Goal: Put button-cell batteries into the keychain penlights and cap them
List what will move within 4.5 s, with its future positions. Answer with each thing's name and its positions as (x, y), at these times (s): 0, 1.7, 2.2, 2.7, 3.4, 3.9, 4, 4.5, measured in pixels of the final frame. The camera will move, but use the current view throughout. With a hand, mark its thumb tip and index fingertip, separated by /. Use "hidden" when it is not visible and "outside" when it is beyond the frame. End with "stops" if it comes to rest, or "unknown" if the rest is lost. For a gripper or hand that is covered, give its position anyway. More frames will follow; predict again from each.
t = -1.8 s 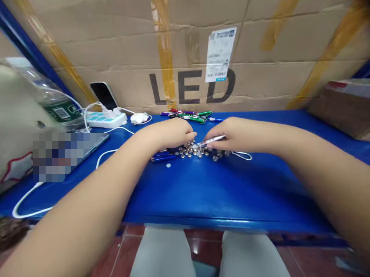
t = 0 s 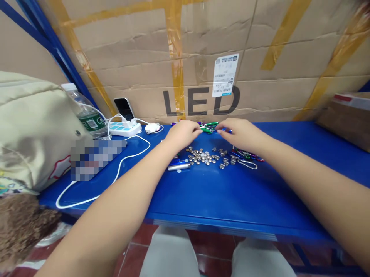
green penlight: (206, 129) (208, 134) (208, 132) (205, 124) (204, 119) (201, 122) stops
left hand: (202, 131)/(200, 134) (200, 134)/(204, 136) (205, 138)/(206, 139) (206, 128)/(206, 128) (209, 120)/(210, 122) (209, 121)/(210, 127) (210, 121)/(210, 129) (211, 122)/(212, 129)
right hand: (219, 131)/(215, 131) (213, 138)/(206, 139) (210, 137)/(211, 138) (212, 121)/(212, 126) (212, 123)/(208, 125) (213, 122)/(212, 126) (213, 125)/(214, 128) (214, 126)/(216, 129)

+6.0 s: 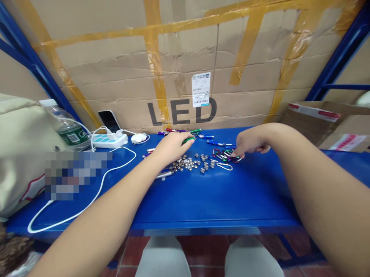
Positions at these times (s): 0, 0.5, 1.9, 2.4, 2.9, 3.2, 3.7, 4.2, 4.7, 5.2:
green penlight: (188, 139) (193, 141) (166, 144) (161, 145) (155, 148) (149, 150) stops
blue penlight: (217, 144) (217, 144) (217, 144) (217, 144) (213, 142) (205, 140) (184, 133) (184, 135) (183, 137) (180, 136)
blue carabiner clip: (230, 145) hidden hidden hidden hidden hidden (194, 135) (195, 131) (196, 135) (197, 131)
left hand: (193, 140)/(195, 139) (196, 144)/(199, 140) (169, 145)/(171, 144) (164, 146)/(163, 148) (175, 140)/(175, 136) (197, 145)/(200, 128) (188, 133)/(187, 133) (191, 134)/(191, 138) stops
right hand: (231, 160)/(244, 156) (198, 137)/(203, 146) (200, 151)/(204, 152) (216, 135)/(216, 137) (211, 141)/(216, 144) (196, 135)/(198, 138) (198, 138)/(195, 138) (194, 134)/(190, 135) (192, 138)/(196, 143) (192, 135)/(201, 139)

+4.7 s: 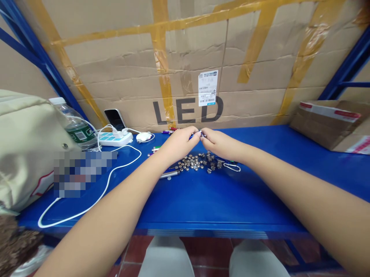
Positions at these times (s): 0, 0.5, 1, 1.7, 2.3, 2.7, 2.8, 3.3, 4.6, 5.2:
blue penlight: (193, 135) (193, 134) (195, 134) (197, 141) (200, 143) (200, 140) (200, 137) (194, 134) (188, 151) (166, 139)
blue carabiner clip: (202, 134) (204, 130) (203, 129) (232, 141) hidden hidden hidden hidden hidden hidden
left hand: (199, 134)/(198, 141) (199, 133)/(199, 138) (201, 132)/(198, 139) (200, 142)/(198, 145) (204, 145)/(204, 146) (202, 141)/(201, 145) (201, 140)/(199, 147) (201, 135)/(195, 140) (184, 153)/(191, 155) (166, 142)/(170, 140)
right hand: (199, 137)/(203, 142) (199, 134)/(208, 139) (201, 132)/(208, 137) (229, 149)/(236, 153) (209, 139)/(222, 152) (202, 138)/(211, 146) (201, 136)/(208, 147) (199, 134)/(202, 139) (220, 146)/(220, 150) (224, 148)/(221, 152)

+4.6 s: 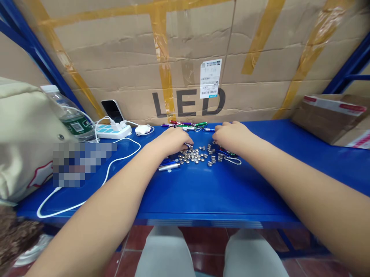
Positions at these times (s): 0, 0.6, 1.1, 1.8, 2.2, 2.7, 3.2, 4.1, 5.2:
blue penlight: (188, 145) (165, 132) hidden hidden hidden hidden hidden hidden hidden
blue penlight: (210, 129) (210, 129) (210, 129) (210, 131) (211, 133) (197, 128) (202, 120) (195, 130) (202, 126)
blue carabiner clip: hidden hidden hidden hidden hidden hidden (206, 120) (198, 123) (205, 128)
left hand: (185, 146)/(192, 148) (166, 135)/(170, 134) (169, 138)/(165, 140) (175, 137)/(175, 135) (182, 141)/(186, 137) (190, 134)/(190, 125) (202, 134)/(202, 123) (197, 128)/(196, 127) (201, 126)/(202, 133)
right hand: (221, 140)/(220, 144) (225, 142)/(221, 146) (224, 142)/(223, 148) (214, 132)/(211, 127) (218, 134)/(211, 130) (206, 126)/(200, 125) (207, 117)/(206, 119) (201, 127)/(196, 125) (204, 128)/(196, 122)

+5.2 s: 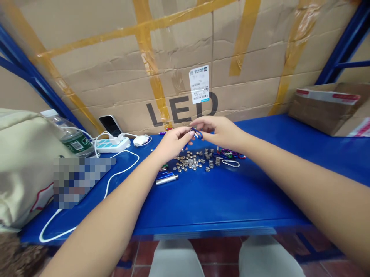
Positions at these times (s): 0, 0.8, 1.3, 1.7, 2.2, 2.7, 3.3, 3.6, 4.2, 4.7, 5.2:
blue penlight: (193, 133) (192, 134) (192, 135) (191, 132) (191, 132) (190, 137) (191, 140) (191, 140) (193, 138) (189, 136) (190, 136)
blue carabiner clip: (198, 134) (198, 130) (198, 135) (197, 129) (197, 128) (215, 132) hidden hidden hidden hidden hidden
left hand: (194, 133)/(197, 139) (194, 134)/(196, 142) (193, 129)/(195, 135) (191, 125)/(195, 130) (193, 127)/(195, 133) (199, 137)/(201, 139) (199, 141)/(200, 141) (196, 143)/(199, 139) (198, 139)/(199, 141) (197, 137)/(197, 137) (196, 137)/(197, 145)
right hand: (197, 134)/(189, 129) (197, 134)/(202, 139) (196, 141)/(203, 140) (195, 134)/(201, 137) (200, 130)/(204, 135) (214, 134)/(219, 137) (221, 137)/(235, 144) (194, 133)/(204, 144) (197, 135)/(202, 141) (197, 131)/(202, 137) (192, 134)/(197, 139)

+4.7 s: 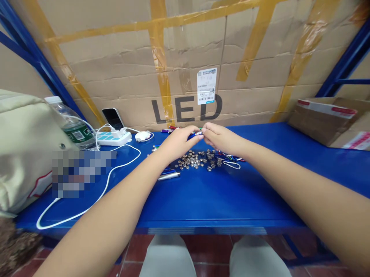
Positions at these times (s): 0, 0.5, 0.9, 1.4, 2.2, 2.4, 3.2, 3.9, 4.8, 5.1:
blue penlight: (194, 135) (195, 135) (191, 143) (185, 152) (185, 153) (185, 152) (176, 151) (170, 150) (169, 152) hidden
left hand: (202, 137)/(201, 137) (201, 136)/(201, 145) (196, 144)/(198, 151) (189, 159)/(189, 162) (189, 160)/(189, 160) (190, 160)/(188, 160) (184, 141)/(182, 144) (175, 150)/(174, 150) (177, 145)/(177, 147) (181, 151)/(179, 151)
right hand: (203, 130)/(207, 137) (198, 133)/(202, 139) (198, 135)/(203, 140) (217, 164)/(226, 168) (215, 169)/(229, 173) (216, 169)/(230, 174) (223, 170)/(224, 175) (216, 171)/(225, 171) (213, 168)/(224, 169) (213, 162)/(220, 164)

